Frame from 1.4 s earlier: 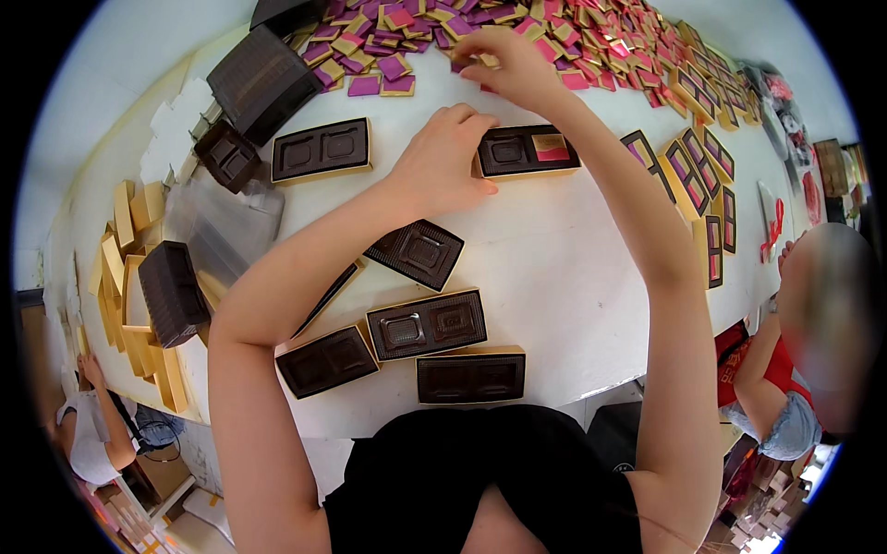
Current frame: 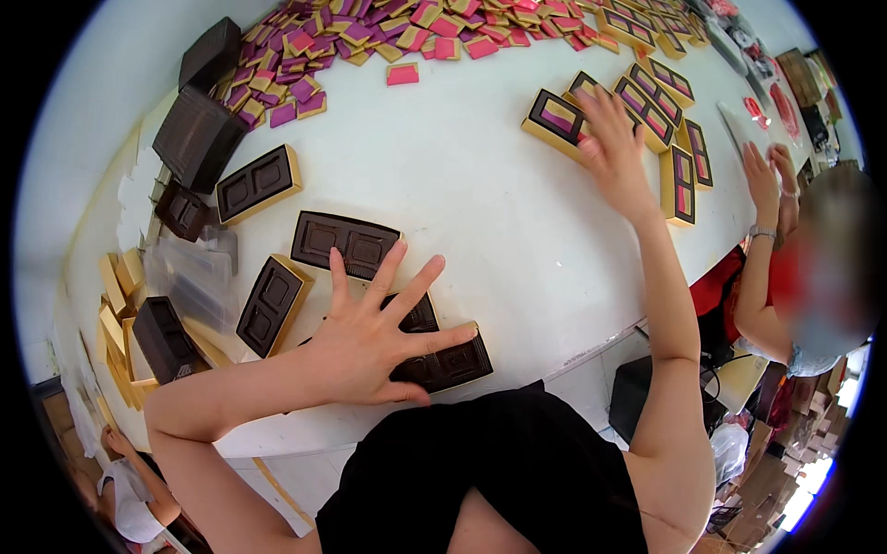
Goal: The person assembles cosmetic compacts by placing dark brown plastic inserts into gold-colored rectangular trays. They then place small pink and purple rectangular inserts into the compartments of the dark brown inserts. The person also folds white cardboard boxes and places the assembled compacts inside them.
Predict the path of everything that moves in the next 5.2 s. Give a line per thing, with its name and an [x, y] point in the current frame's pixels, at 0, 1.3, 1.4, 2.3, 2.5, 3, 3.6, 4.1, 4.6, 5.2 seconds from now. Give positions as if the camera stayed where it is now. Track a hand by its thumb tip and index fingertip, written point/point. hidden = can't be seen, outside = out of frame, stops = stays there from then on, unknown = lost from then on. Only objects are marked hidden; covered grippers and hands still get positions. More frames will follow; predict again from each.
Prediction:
gold tray with brown insert: [564, 125] [602, 97] stops
gold tray with brown insert: [346, 245] [401, 141] [404, 141] [409, 130] [409, 128] [434, 133] stops
gold tray with brown insert: [402, 313] [395, 196] [389, 196] [389, 196] [389, 196] [389, 196] [432, 187] [441, 187] [444, 179] [444, 179]
gold tray with brown insert: [439, 360] [466, 241] stops
pink and gold insert: hidden [457, 85] [435, 100] [414, 124] [416, 121] [450, 122] stops
pink and gold insert: hidden hidden hidden hidden [440, 50] [453, 46] [459, 111] [465, 182] [469, 172] [469, 172]
left hand: [412, 406]/[464, 333] [423, 164]/[375, 91] [408, 160]/[365, 91] [418, 152]/[392, 107] [414, 151]/[392, 106] [389, 153]/[380, 112] [415, 174]/[434, 126] [419, 169]/[436, 123] stops
right hand: [573, 142]/[576, 98] [461, 73]/[451, 71] [443, 87]/[433, 84] [434, 150]/[424, 114] [435, 160]/[421, 121] [465, 38]/[459, 29] [486, 171]/[449, 169] [484, 210]/[470, 187] [480, 47]/[491, 37] [498, 29]/[506, 27]

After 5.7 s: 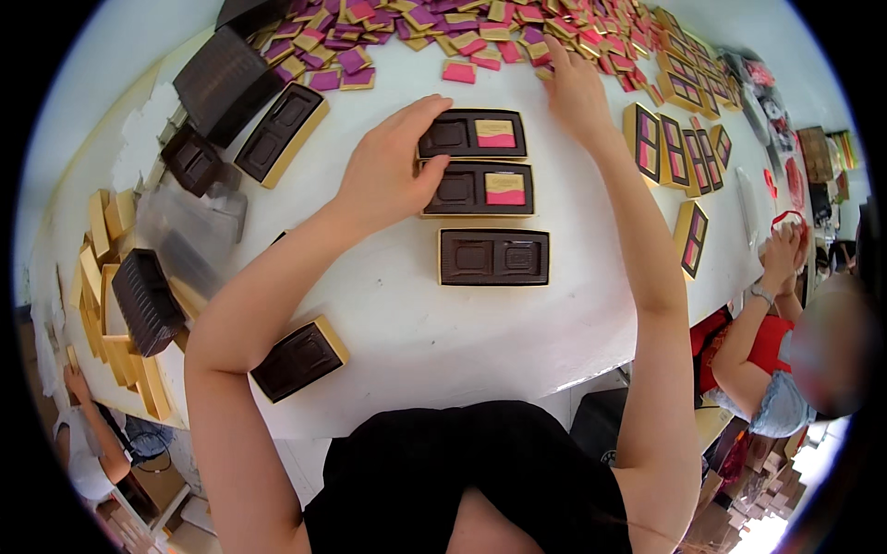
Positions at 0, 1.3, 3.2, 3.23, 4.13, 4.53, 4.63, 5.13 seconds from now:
gold tray with brown insert: [471, 134] [468, 133] [538, 121] [558, 123] [665, 133] stops
gold tray with brown insert: [477, 190] [477, 190] [537, 170] [554, 170] [661, 164] stops
gold tray with brown insert: [493, 258] [493, 258] [497, 249] [497, 238] [482, 158] [479, 151] [479, 152] [491, 178]
pink and gold insert: hidden hidden hidden hidden [506, 138] [490, 149] [497, 149] [497, 149]
purple and gold insert: [535, 42] [445, 135] [518, 117] [544, 119] hidden hidden hidden hidden
purple and gold insert: hidden hidden [522, 169] [545, 168] hidden hidden hidden hidden
left hand: [438, 159]/[445, 102] [440, 154]/[440, 104] [471, 277]/[505, 254] [470, 270]/[504, 250] [463, 192]/[467, 120] [464, 186]/[468, 125] [464, 186]/[468, 125] [477, 221]/[488, 148]
right hand: [551, 81]/[544, 40] [491, 156]/[455, 132] [521, 160]/[526, 113] [547, 160]/[556, 117] [524, 142]/[511, 123] [482, 186]/[498, 134] [528, 116]/[533, 92] [413, 35]/[407, 11]

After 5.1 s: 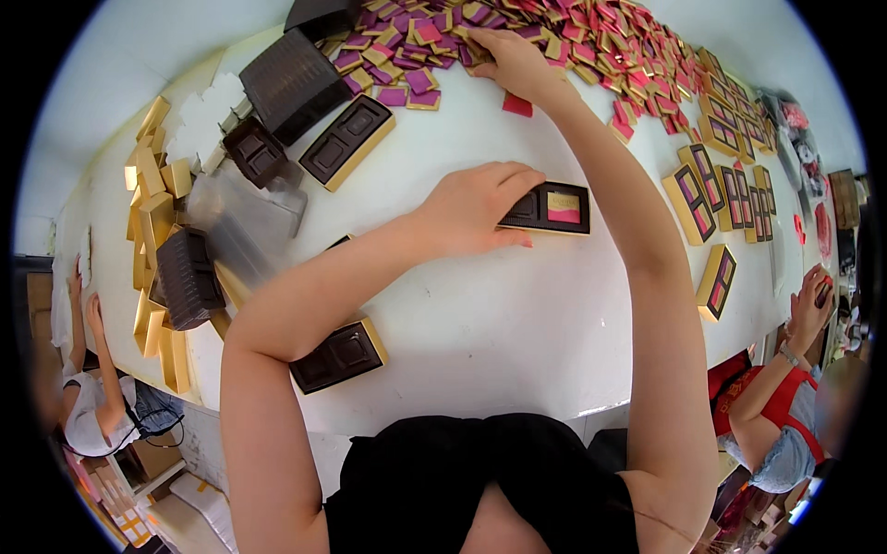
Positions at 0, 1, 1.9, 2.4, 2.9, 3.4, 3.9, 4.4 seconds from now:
gold tray with brown insert: [538, 206] [527, 175] [682, 217] stops
gold tray with brown insert: [337, 356] [337, 356] [391, 316] [466, 251] [504, 279] stops
gold tray with brown insert: [340, 242] [340, 242] [351, 237] [474, 181] [511, 221] [512, 221] [507, 223] [519, 218]
gold tray with brown insert: [346, 141] [346, 141] [346, 141] [405, 149] [446, 186] [445, 185] [446, 186] [451, 182]
pink and gold insert: [517, 104] [517, 104] [517, 104] [517, 104] [523, 104] [546, 219] [532, 229] [521, 218]
purple and gold insert: [474, 55] [504, 179] hidden hidden hidden hidden hidden hidden
left hand: [522, 246]/[537, 178] [513, 210]/[495, 119] [415, 311]/[420, 240] [486, 248]/[494, 172] [520, 261]/[527, 216] [518, 261]/[505, 188] [521, 264]/[512, 185] [522, 267]/[539, 211]
right hand: [472, 63]/[467, 38] [512, 196]/[508, 159] [630, 221]/[645, 180] [604, 214]/[610, 181] [531, 98]/[525, 89] [561, 202]/[543, 185] [544, 251]/[554, 210] [555, 120]/[554, 99]

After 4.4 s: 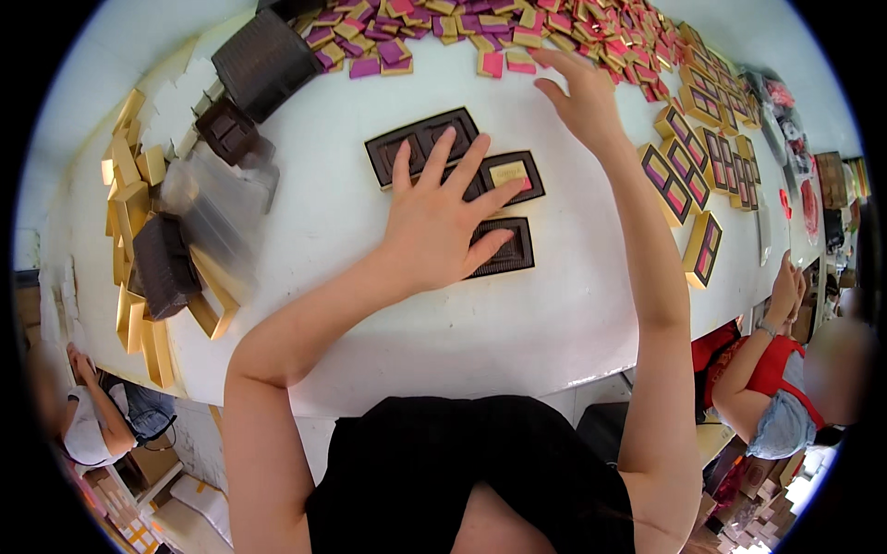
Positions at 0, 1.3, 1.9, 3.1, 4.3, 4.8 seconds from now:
gold tray with brown insert: [485, 248] [467, 249] [482, 223] stops
gold tray with brown insert: [495, 181] [486, 186] [479, 160] [467, 163] stops
gold tray with brown insert: [423, 145] [409, 145] [409, 145] [400, 125] [411, 122] [434, 118]
pink and gold insert: [491, 64] [488, 64] [500, 207] [512, 228] stops
purple and gold insert: hidden hidden hidden [445, 30] [397, 125] [417, 123]
purple and gold insert: hidden hidden hidden hidden [451, 33] [448, 166]
left hand: [501, 234]/[515, 176] [456, 296]/[467, 205] [478, 259]/[461, 179] [463, 272]/[462, 167] [426, 192]/[408, 130] [431, 185]/[428, 129]
right hand: [531, 87]/[530, 67] [488, 63]/[483, 36] [512, 201]/[504, 198] [447, 39]/[443, 18] [457, 26]/[440, 18] [457, 251]/[445, 174]

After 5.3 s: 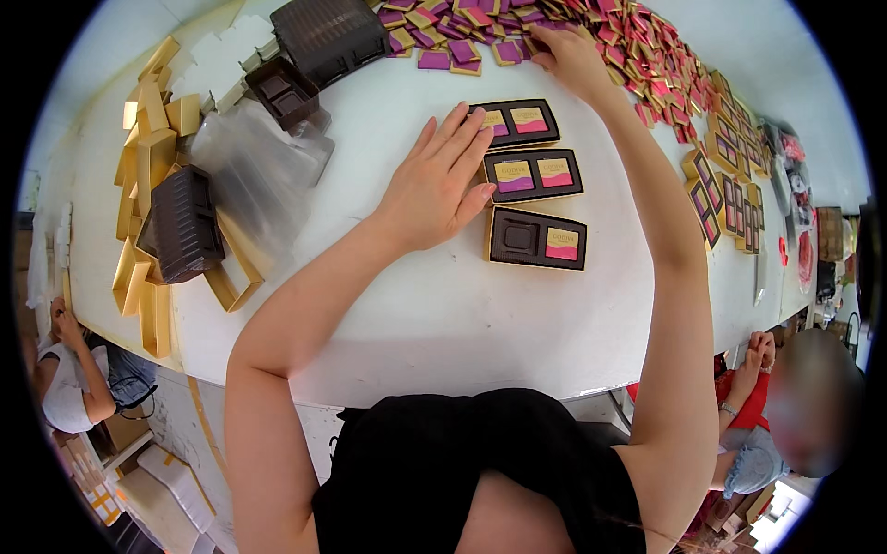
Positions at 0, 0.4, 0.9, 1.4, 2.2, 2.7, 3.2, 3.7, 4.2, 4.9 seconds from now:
gold tray with brown insert: [536, 240] [535, 240] [531, 235] [537, 237] [630, 237] [664, 215] [667, 224] [671, 236] [675, 250] [663, 240]
gold tray with brown insert: [531, 175] [531, 175] [531, 175] [533, 175] [649, 203] [679, 189] [681, 196] [684, 205] [687, 216] [687, 216]
gold tray with brown insert: [509, 123] [501, 123] [501, 123] [505, 126] [665, 177] [687, 168] [690, 175] [693, 183] [696, 191] [696, 191]
purple and gold insert: [535, 46] [560, 126] [528, 229] [515, 233] hidden hidden hidden hidden hidden hidden
stack of dark brown plastic inserts: [187, 223] [187, 223] [187, 223] [187, 223] [179, 229] [174, 188] outside outside stops
stack of flat white box blanks: [222, 60] [222, 60] [222, 60] [222, 60] [222, 60] [222, 60] [222, 60] hidden hidden outside
left hand: [486, 188]/[486, 131] [500, 239]/[510, 148] [504, 267]/[540, 184] [511, 249]/[511, 145] [200, 226]/[140, 202] [178, 166]/[146, 145] outside [219, 93]/[214, 58] [197, 85]/[219, 47] [148, 26]/outside
right hand: [535, 50]/[529, 24] [568, 119]/[546, 107] [537, 221]/[546, 211] [507, 278]/[510, 219] [621, 193]/[643, 164] [672, 168]/[692, 148] [656, 188]/[670, 167] [633, 219]/[653, 197] [631, 210]/[648, 199] [667, 216]/[681, 195]

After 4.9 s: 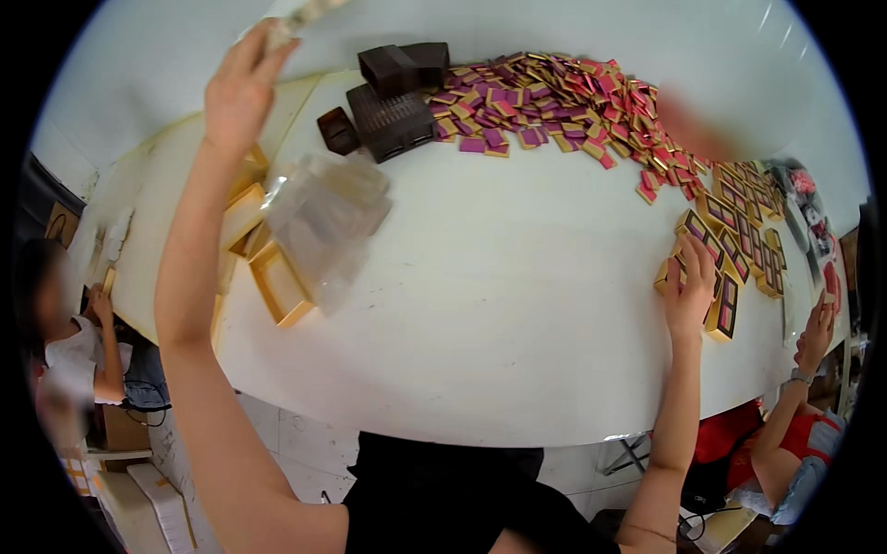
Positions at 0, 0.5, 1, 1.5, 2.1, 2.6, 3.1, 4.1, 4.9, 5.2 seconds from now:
stack of flat white box blanks: [302, 17] [575, 346] [577, 350] [574, 344] [578, 325] [557, 285] [552, 304] stops
white and gold box blank: hidden hidden hidden hidden [579, 325] [563, 292] [583, 318] [635, 298] [582, 325] [584, 321]
empty gold tray: [281, 284] [281, 284] [411, 294] [318, 131] [307, 158] stops
left hand: [263, 76]/[295, 40] [518, 399]/[524, 398] [418, 324]/[417, 312] [326, 167]/[309, 157] [521, 371]/[554, 351] [524, 345]/[540, 336] [573, 342]/[573, 333] [600, 273]/[599, 261] [586, 296]/[580, 292] [596, 306]/[587, 299]
right hand: [676, 259]/[684, 235] [598, 427]/[603, 391] [551, 436]/[583, 389] [492, 442]/[528, 396] [629, 404]/[623, 380] [597, 361]/[599, 332] [601, 324]/[598, 315] [571, 358]/[572, 331] [571, 353]/[575, 336] [584, 359]/[580, 340]

